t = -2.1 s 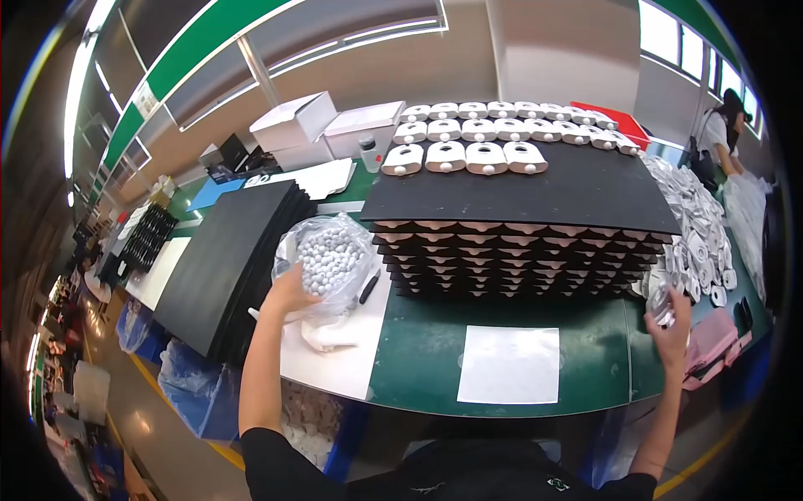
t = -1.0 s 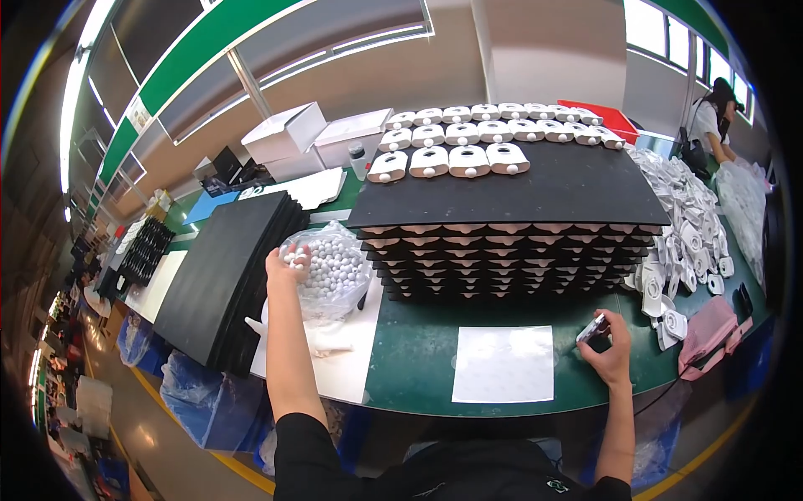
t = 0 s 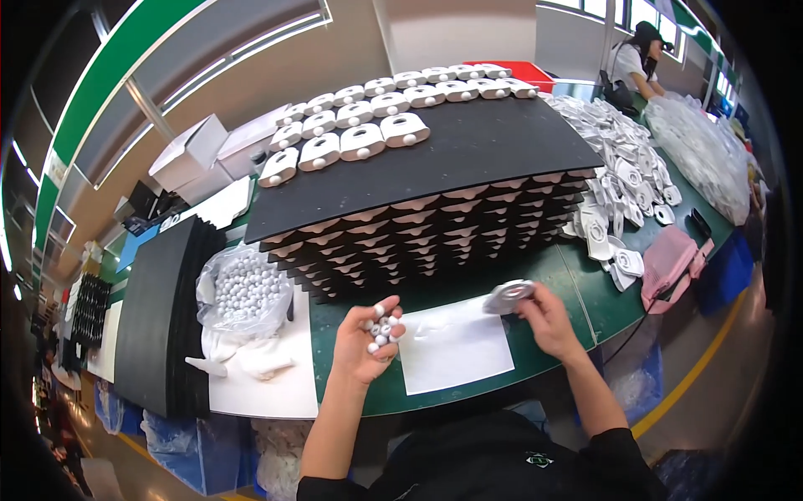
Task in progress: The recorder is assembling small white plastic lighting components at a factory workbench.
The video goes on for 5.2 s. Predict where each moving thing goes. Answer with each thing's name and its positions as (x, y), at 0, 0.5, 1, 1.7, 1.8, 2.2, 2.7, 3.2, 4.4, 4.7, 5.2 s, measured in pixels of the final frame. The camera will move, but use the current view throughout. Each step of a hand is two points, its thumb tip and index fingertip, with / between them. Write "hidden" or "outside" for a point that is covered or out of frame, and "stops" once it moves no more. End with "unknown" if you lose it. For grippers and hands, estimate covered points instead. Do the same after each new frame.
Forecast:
white plastic housing: (508, 297) (454, 320) (450, 329) (492, 297) (492, 297) (493, 299) (479, 310) (459, 104) (446, 123) stops
white plastic housing: hidden hidden hidden hidden hidden hidden hidden hidden (624, 241) (553, 269) (454, 318)
handful of small white balls: (381, 331) (411, 312) (411, 308) (436, 312) (436, 312) (434, 313) (436, 320) (411, 304) (424, 311) (415, 308) (411, 305)
left hand: (373, 306)/(394, 300) (425, 288)/(432, 279) (420, 285)/(423, 280) (450, 305)/(455, 301) (451, 306)/(456, 304) (451, 308)/(453, 309) (458, 322)/(448, 325) (403, 279)/(419, 282) (429, 290)/(434, 281) (419, 283)/(425, 283) (417, 282)/(422, 274)
right hand: (524, 304)/(517, 297) (471, 322)/(469, 314) (469, 327)/(465, 320) (494, 298)/(493, 294) (493, 299)/(493, 296) (494, 301)/(493, 297) (485, 310)/(484, 301) (472, 99)/(472, 90) (622, 264)/(629, 229) (550, 276)/(552, 267) (470, 319)/(469, 312)

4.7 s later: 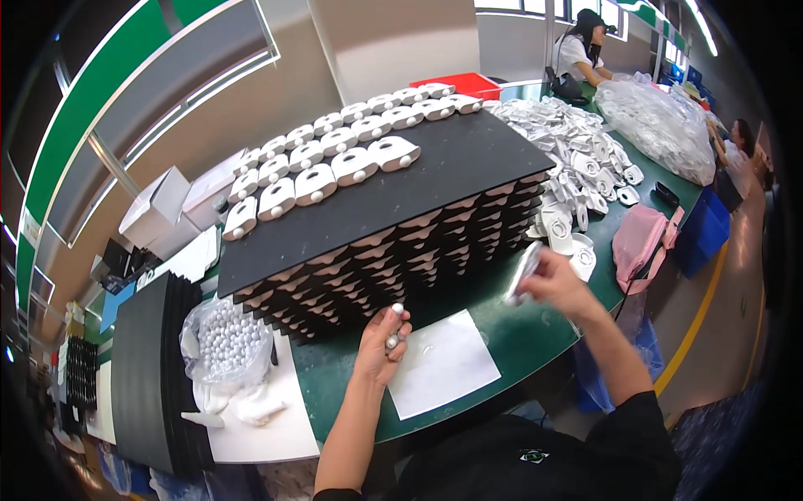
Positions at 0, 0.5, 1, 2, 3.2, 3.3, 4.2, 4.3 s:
white plastic housing: (523, 274) (433, 338) (432, 348) (463, 314) (423, 141) (420, 145) (432, 136) (432, 136)
white plastic housing: (582, 263) (582, 263) (582, 263) (582, 263) hidden hidden (575, 273) (571, 277)
handful of small white balls: (393, 336) (389, 334) (391, 333) (410, 338) (392, 338) stops
left hand: (393, 312)/(399, 310) (391, 311)/(394, 302) (390, 310)/(396, 304) (433, 335)/(428, 329) (393, 320)/(395, 308) (394, 320)/(396, 308) (390, 313)/(395, 305) (391, 313)/(396, 305)
right hand: (520, 283)/(521, 273) (449, 337)/(447, 331) (448, 349)/(442, 338) (465, 316)/(459, 310) (408, 150)/(411, 135) (405, 157)/(407, 141) (573, 294)/(580, 289) (572, 296)/(580, 291)

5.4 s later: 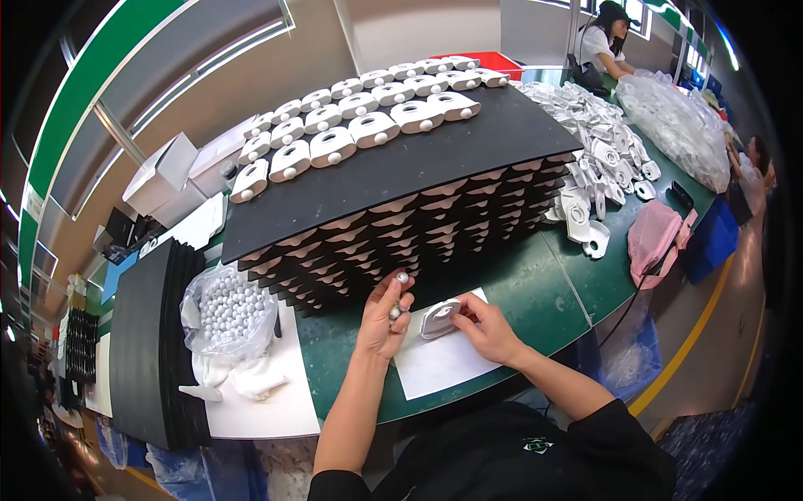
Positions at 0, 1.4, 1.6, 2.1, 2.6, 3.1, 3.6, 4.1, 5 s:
white plastic housing: (439, 319) (475, 290) (479, 290) (469, 298) (376, 303) (329, 341) (372, 324) (499, 100) (494, 104)
white plastic housing: (596, 240) (596, 240) (596, 240) (596, 240) (596, 240) (596, 240) (596, 240) (596, 240) (587, 265)
handful of small white balls: (397, 307) (417, 313) (419, 313) (428, 318) hidden hidden hidden (282, 382) (402, 312)
crumpled white cloth: (257, 380) (257, 380) (257, 380) (257, 380) (250, 378) (328, 384) (258, 383) stops
left hand: (394, 281)/(402, 275) (443, 308)/(440, 307) (445, 309)/(439, 310) (447, 334)/(441, 317) (282, 380)/(277, 380) (322, 368)/(316, 361) (255, 388)/(250, 386) (276, 348)/(281, 345) (402, 287)/(417, 293)
right hand: (455, 319)/(453, 311) (480, 292)/(476, 288) (480, 295)/(478, 291) (472, 298)/(467, 291) (401, 297)/(393, 279) (338, 332)/(337, 314) (399, 310)/(368, 265) (509, 87)/(504, 91) (576, 288)/(585, 271)

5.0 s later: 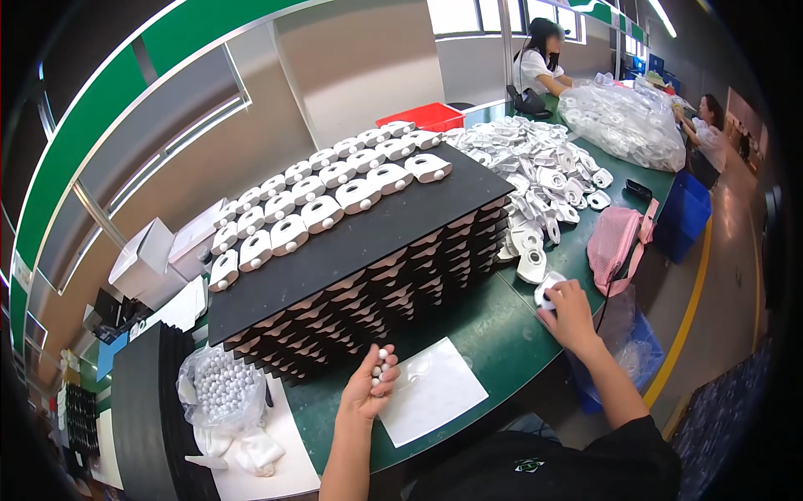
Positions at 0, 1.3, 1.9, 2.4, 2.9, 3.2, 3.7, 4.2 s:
white plastic housing: (548, 291) (415, 368) (414, 379) (444, 335) (439, 341) (428, 344) (468, 131) (452, 155)
left hand: (375, 346)/(390, 349) (375, 352)/(374, 346) (378, 352)/(379, 341) (408, 363)/(401, 352) (421, 371)/(411, 358) (426, 382)/(400, 378) (370, 346)/(387, 371) (364, 345)/(380, 369)
right hand: (544, 313)/(550, 295) (434, 366)/(432, 358) (433, 373)/(427, 366) (448, 339)/(439, 331) (445, 344)/(436, 335) (438, 351)/(429, 343) (487, 133)/(486, 118) (449, 143)/(455, 145)

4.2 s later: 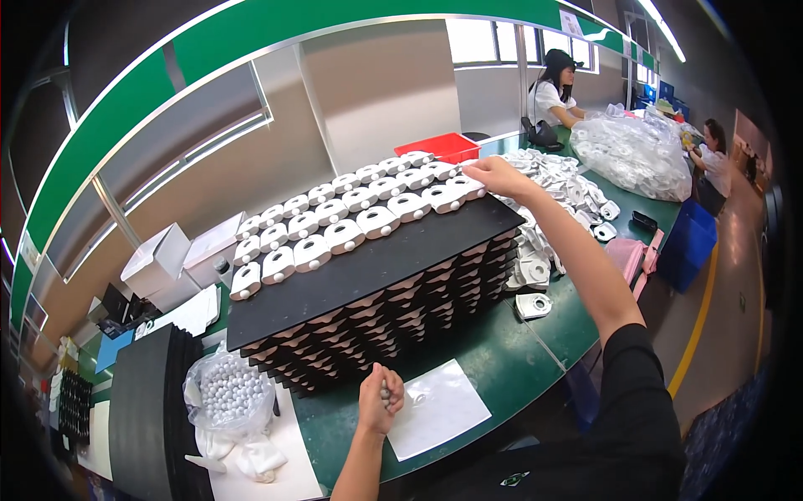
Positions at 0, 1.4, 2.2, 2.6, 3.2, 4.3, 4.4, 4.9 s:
white plastic housing: (533, 306) (533, 306) (533, 305) (534, 309) (540, 313) (427, 390) (426, 393) (421, 400)
handful of small white balls: (385, 393) (388, 397) hidden hidden (358, 430) (381, 385) stops
left hand: (374, 364)/(389, 388) (380, 366)/(390, 386) (382, 482)/(402, 480) (379, 430)/(386, 406) (381, 426)/(377, 438) (372, 360)/(391, 365) (373, 361)/(391, 364) (385, 366)/(389, 352)
right hand: (464, 177)/(469, 179) (460, 196)/(458, 182) (534, 336)/(532, 316) (538, 322)/(543, 299) (541, 325)/(551, 298) (439, 390)/(436, 383) (439, 390)/(436, 383) (437, 395)/(431, 388)

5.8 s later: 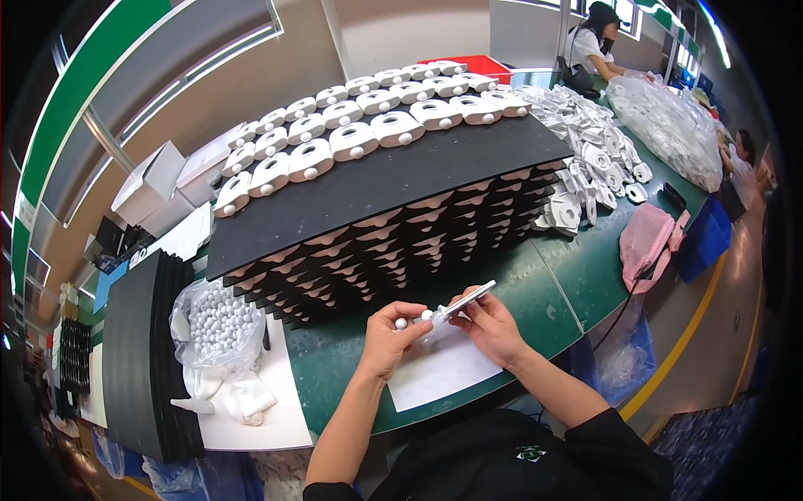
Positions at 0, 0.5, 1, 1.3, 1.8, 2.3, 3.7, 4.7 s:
white plastic housing: (465, 302) (455, 305) (334, 265) (244, 239) (233, 232) stops
white plastic housing: hidden hidden hidden hidden hidden hidden (495, 303) (434, 334)
handful of small white balls: (404, 323) (409, 327) hidden hidden hidden hidden (405, 298) (401, 290)
left hand: (433, 324)/(427, 310) (448, 340)/(426, 324) (407, 334)/(400, 315) (364, 347)/(362, 330) (371, 360)/(374, 335) (406, 450)/(432, 428) (408, 300)/(411, 286) (397, 292)/(403, 288)
right hand: (474, 302)/(466, 296) (467, 307)/(456, 299) (361, 267)/(341, 226) (239, 219)/(250, 226) (261, 232)/(262, 221) (524, 239)/(519, 231) (504, 312)/(506, 296) (450, 335)/(446, 325)

